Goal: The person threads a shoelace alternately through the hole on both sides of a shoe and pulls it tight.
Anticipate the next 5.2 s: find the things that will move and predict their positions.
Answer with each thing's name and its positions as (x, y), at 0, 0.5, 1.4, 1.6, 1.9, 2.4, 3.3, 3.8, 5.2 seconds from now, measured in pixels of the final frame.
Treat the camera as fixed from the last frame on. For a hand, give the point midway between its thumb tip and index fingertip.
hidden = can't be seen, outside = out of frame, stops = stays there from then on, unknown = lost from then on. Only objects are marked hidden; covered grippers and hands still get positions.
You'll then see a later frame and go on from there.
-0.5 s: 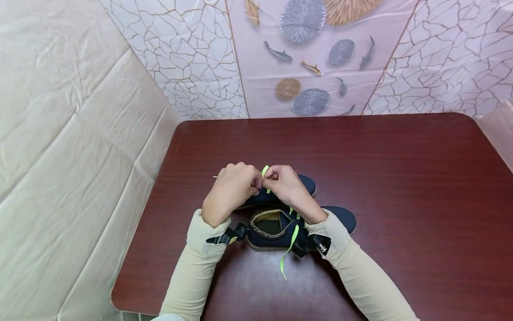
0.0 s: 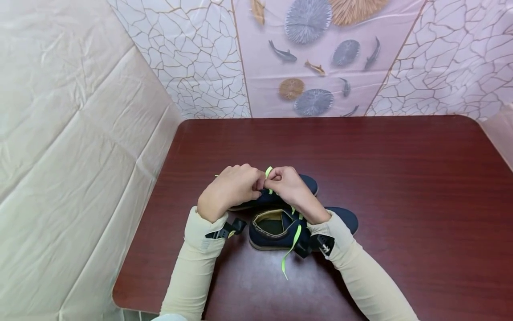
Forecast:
navy blue shoe: (271, 193) (271, 193) (271, 193) (271, 193) (271, 193) (271, 193) (273, 191) (276, 185) (277, 183)
navy blue shoe: (301, 230) (301, 230) (301, 230) (301, 230) (301, 230) (301, 230) (301, 230) (301, 230) (286, 219)
neon green shoelace: (269, 175) (267, 175) (263, 175) (262, 177) (262, 178) (269, 185) (270, 187) (269, 183) (271, 180)
left hand: (260, 191) (267, 190) (267, 190) (266, 192) (269, 195) (266, 196) (266, 182) (273, 211) (271, 225)
right hand: (270, 184) (269, 182) (268, 183) (269, 186) (268, 188) (280, 184) (283, 186) (299, 179) (311, 213)

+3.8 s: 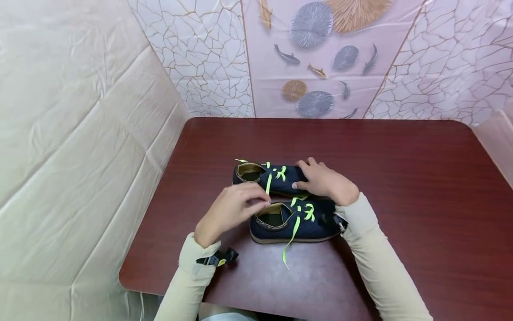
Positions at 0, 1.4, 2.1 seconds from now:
navy blue shoe: (300, 222) (286, 212) (287, 211)
left hand: (274, 201) (273, 216) (278, 214)
right hand: (300, 175) (310, 206) (311, 204)

